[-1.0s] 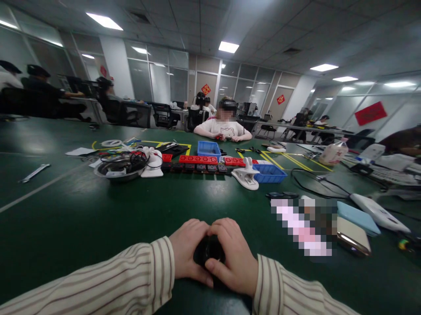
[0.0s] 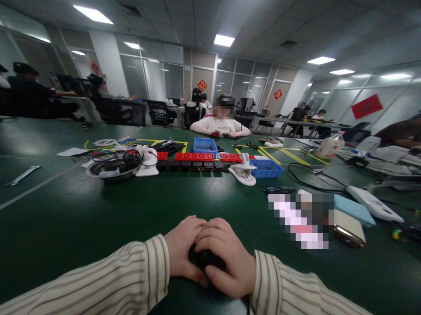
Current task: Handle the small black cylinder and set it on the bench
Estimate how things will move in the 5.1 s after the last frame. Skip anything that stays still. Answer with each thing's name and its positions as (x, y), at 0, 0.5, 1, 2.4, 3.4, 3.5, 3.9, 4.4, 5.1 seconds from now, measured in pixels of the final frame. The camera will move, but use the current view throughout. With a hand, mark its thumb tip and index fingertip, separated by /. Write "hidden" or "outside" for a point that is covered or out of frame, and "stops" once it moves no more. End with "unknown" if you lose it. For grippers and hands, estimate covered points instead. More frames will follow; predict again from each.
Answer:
left hand: (208, 278)/(215, 238) (210, 273)/(209, 242) (202, 272)/(210, 251) (208, 283)/(214, 233) unknown
right hand: (208, 271)/(196, 258) (194, 258)/(204, 245) (212, 276)/(202, 277) (209, 263)/(206, 243) (211, 268)/(201, 244) (212, 265)/(204, 240) (201, 266)/(197, 258) (208, 272)/(197, 255) (205, 270)/(197, 264)

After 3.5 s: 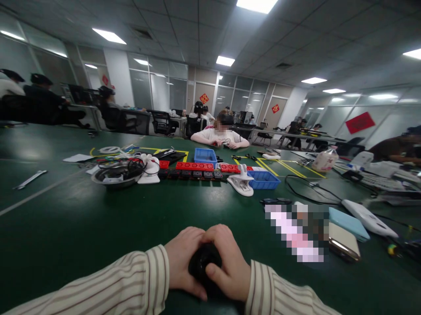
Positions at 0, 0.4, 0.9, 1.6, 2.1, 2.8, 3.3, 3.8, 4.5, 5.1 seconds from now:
small black cylinder: (205, 263) (197, 265) (204, 265) (199, 272) (205, 264) (200, 274) (205, 267) (201, 271) (204, 275) (196, 281)
left hand: (206, 296)/(211, 247) (198, 285)/(205, 262) unknown
right hand: (209, 269)/(202, 247) (198, 273)/(194, 266) (204, 276)/(195, 261) (201, 277)/(194, 271) (204, 276)/(199, 249) (207, 285)/(193, 276) (202, 285)/(199, 247) (202, 276)/(198, 266) (186, 294)/(203, 262) (211, 309)/(196, 306)

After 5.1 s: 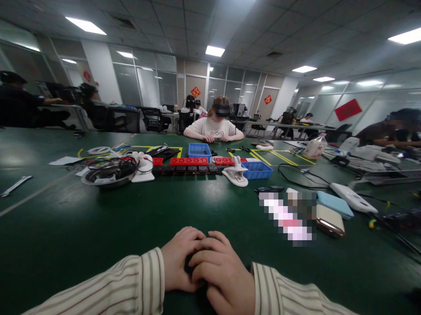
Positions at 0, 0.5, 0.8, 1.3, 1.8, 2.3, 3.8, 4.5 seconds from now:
small black cylinder: (195, 267) (203, 264) (202, 264) (203, 273) (201, 263) (204, 273) (203, 269) (205, 265)
left hand: (199, 284)/(208, 259) (207, 290)/(212, 243) (200, 286)/(206, 256) (208, 297)/(213, 242) (205, 286)/(203, 254) (204, 299)/(214, 248) (206, 290)/(203, 259) (209, 298)/(211, 246)
right hand: (210, 289)/(195, 288) (190, 284)/(195, 246) (197, 271)/(198, 256) (207, 287)/(195, 270) (191, 276)/(201, 257) (200, 285)/(191, 259) (187, 283)/(200, 258) (205, 274)/(201, 250)

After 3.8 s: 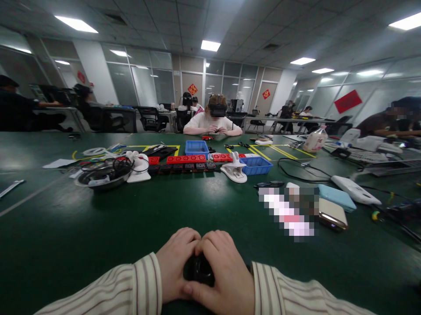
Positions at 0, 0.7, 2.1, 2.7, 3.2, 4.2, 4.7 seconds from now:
small black cylinder: (199, 270) (201, 266) (199, 276) (201, 271) (196, 279) (191, 275) (201, 278)
left hand: (203, 292)/(201, 260) (206, 302)/(209, 245) (198, 303)/(208, 267) (205, 313)/(212, 240) (202, 304)/(210, 264) (200, 308)/(211, 267) (209, 304)/(211, 257)
right hand: (181, 287)/(196, 259) (197, 279)/(196, 251) (193, 285)/(193, 273) (194, 296)/(195, 257) (191, 290)/(190, 285) (191, 295)/(190, 296) (181, 308)/(194, 264)

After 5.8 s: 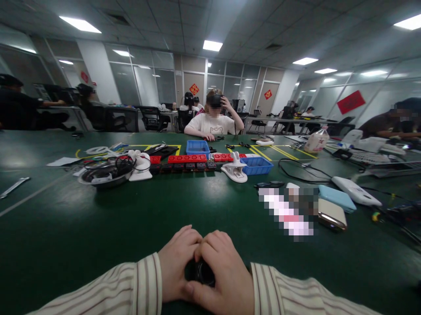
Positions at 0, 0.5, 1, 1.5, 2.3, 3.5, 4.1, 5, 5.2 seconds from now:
small black cylinder: (200, 272) (190, 273) (198, 279) (192, 274) (191, 271) (199, 280) (201, 256) (202, 259) (200, 263)
left hand: (203, 297)/(202, 266) (202, 307)/(214, 257) (205, 300)/(208, 263) (203, 302)/(214, 252) (200, 307)/(210, 268) (205, 302)/(213, 259) (199, 280)/(207, 256) (207, 285)/(204, 249) (204, 287)/(207, 252)
right hand: (182, 287)/(199, 269) (192, 291)/(187, 292) (178, 297)/(192, 272) (196, 280)/(187, 280) (187, 292)/(189, 292) (190, 300)/(187, 284) (189, 271)/(204, 248) (190, 258)/(203, 252) (197, 263)/(193, 258)

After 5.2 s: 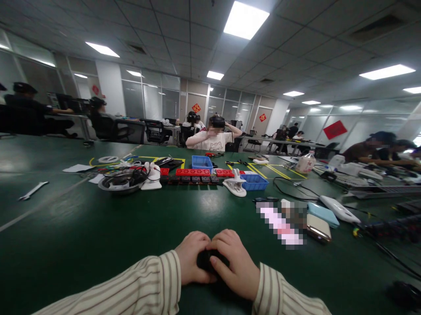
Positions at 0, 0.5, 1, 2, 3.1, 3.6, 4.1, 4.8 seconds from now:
left hand: (213, 285)/(215, 254) (219, 290)/(215, 248) (209, 281)/(212, 260) (217, 284)/(215, 254) (209, 279)/(213, 260) (217, 280)/(214, 256) (212, 283)/(218, 255) (209, 277)/(214, 255)
right hand: (212, 257)/(207, 254) (211, 272)/(211, 245) (217, 268)/(209, 259) (205, 265)/(215, 252) (217, 268)/(206, 259) (205, 263)/(213, 247) (216, 272)/(200, 265) (216, 262)/(209, 252)

